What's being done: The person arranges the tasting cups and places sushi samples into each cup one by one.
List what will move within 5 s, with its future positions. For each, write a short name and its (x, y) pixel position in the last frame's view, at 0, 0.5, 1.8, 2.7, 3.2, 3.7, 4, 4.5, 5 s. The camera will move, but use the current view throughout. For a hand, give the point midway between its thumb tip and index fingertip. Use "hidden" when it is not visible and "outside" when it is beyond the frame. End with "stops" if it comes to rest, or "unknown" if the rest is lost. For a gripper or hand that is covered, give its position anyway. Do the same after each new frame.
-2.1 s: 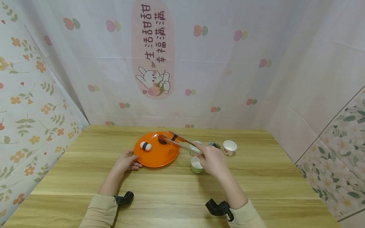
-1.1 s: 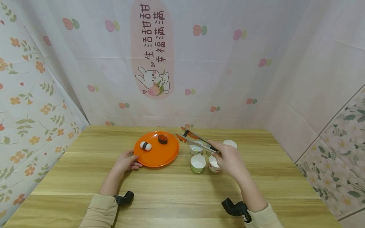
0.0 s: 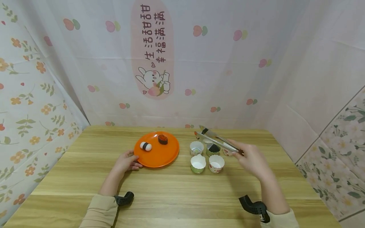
metal serving tongs: (219, 141) (229, 141) (247, 144) (248, 146) (247, 146) (241, 145) (237, 144) (230, 143) (222, 141)
cream nigiri sushi with nori band: (204, 132) (214, 130) (233, 138) (232, 141) hidden hidden hidden hidden (231, 142)
right hand: (232, 147) (242, 146) (259, 150) (260, 152) (258, 152) (253, 151) (249, 150) (241, 148) (233, 147)

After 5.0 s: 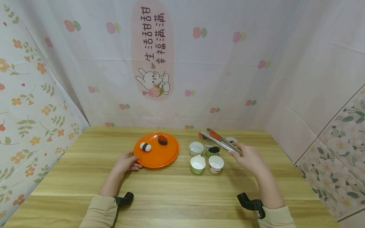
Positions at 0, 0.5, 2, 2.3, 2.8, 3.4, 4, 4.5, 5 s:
metal serving tongs: (221, 142) (210, 142) (181, 141) (179, 141) (174, 140) (172, 141) stops
right hand: (232, 148) (221, 148) (190, 147) (188, 146) (182, 146) (180, 146) stops

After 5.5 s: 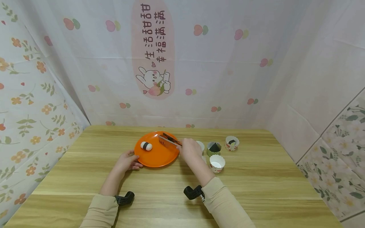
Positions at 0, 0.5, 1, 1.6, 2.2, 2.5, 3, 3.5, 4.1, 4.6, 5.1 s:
metal serving tongs: (172, 141) (172, 140) (172, 141) (173, 141) (177, 142) (180, 143) (186, 146) (191, 148) (198, 150) (206, 151) (212, 153)
red roe gunkan sushi: (164, 139) (164, 138) (164, 138) (164, 138) (165, 138) (166, 138) (170, 140) (175, 142) (181, 146) (187, 147) (195, 148)
right hand: (179, 146) (179, 146) (179, 146) (180, 146) (185, 148) (189, 148) (195, 152) (201, 153) (209, 156) (218, 156) (224, 157)

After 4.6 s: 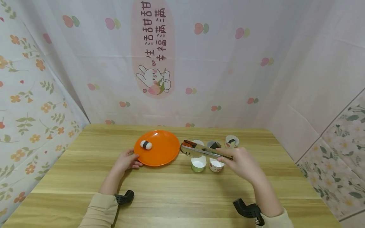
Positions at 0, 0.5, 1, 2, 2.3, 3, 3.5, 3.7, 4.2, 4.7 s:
metal serving tongs: (206, 151) (212, 152) (215, 154) (215, 159) (215, 159) (214, 157) (213, 156) (212, 154) (207, 152) (201, 149)
red roe gunkan sushi: (188, 146) (195, 148) (198, 150) (199, 156) (199, 158) (197, 163) stops
right hand: (218, 156) (225, 156) (227, 158) (229, 160) (228, 161) (227, 159) (226, 159) (225, 158) (219, 156) (213, 154)

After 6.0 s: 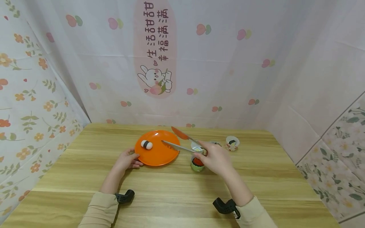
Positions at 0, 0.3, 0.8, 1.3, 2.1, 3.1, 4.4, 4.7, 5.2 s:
metal serving tongs: (186, 143) (183, 143) (177, 142) (170, 142) (163, 143) (159, 145) (155, 146) stops
right hand: (196, 148) (192, 148) (187, 147) (179, 145) (173, 147) (168, 151) (165, 156) stops

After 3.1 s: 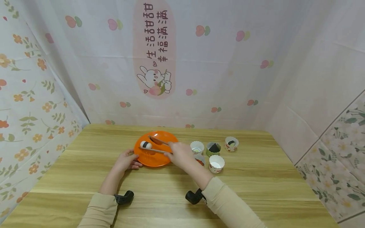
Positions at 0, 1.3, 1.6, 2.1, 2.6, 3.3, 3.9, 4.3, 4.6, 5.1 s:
metal serving tongs: (159, 146) (154, 146) (154, 146) (154, 146) (156, 147) (160, 149) (163, 150) (167, 150) (171, 151) (179, 151)
white nigiri sushi with nori band: (146, 146) (146, 146) (147, 145) (148, 144) (149, 144) (151, 144) (151, 145) (155, 145) (158, 145) (166, 145)
right hand: (168, 151) (164, 156) (164, 155) (166, 156) (168, 157) (171, 156) (175, 157) (179, 158) (182, 158) (192, 158)

